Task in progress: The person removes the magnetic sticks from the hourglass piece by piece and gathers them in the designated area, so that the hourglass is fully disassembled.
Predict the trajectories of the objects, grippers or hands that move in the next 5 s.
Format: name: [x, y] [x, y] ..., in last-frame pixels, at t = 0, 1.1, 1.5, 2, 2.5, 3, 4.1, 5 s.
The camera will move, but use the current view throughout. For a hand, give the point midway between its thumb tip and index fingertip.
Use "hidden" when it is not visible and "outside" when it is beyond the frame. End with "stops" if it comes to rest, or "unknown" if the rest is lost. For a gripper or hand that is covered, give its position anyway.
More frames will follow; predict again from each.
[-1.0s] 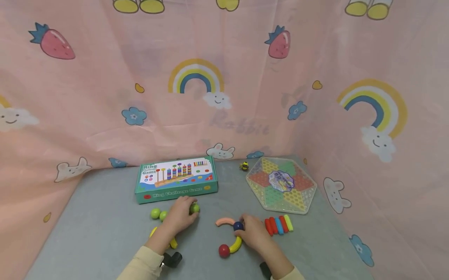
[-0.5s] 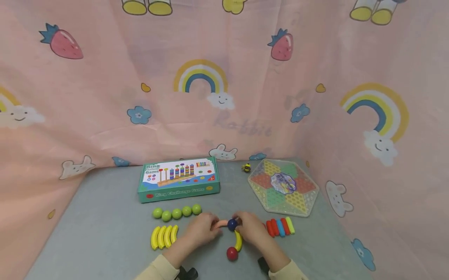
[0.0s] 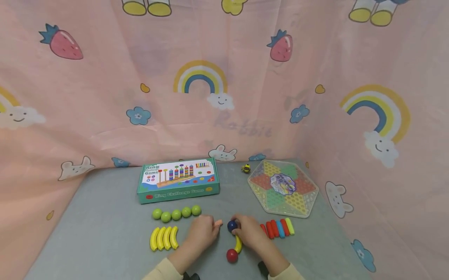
pink curved magnetic stick: [218, 224] [206, 233] [186, 236] [179, 236] stops
dark blue magnetic ball: [232, 226] [232, 226] [232, 226] [232, 226] [223, 229] [215, 217] [207, 208] [207, 208]
yellow curved magnetic stick: [239, 243] [239, 242] [239, 243] [239, 242] [233, 230] [232, 231] [225, 237] [218, 237]
red magnetic ball: [232, 255] [232, 256] [232, 256] [232, 256] [243, 248] [244, 248] [238, 231] [235, 232]
left hand: [224, 226] [219, 234] [199, 235] [193, 237] [225, 230] [223, 216] [231, 230] [230, 237]
right hand: [238, 226] [244, 236] [244, 236] [244, 238] [239, 231] stops

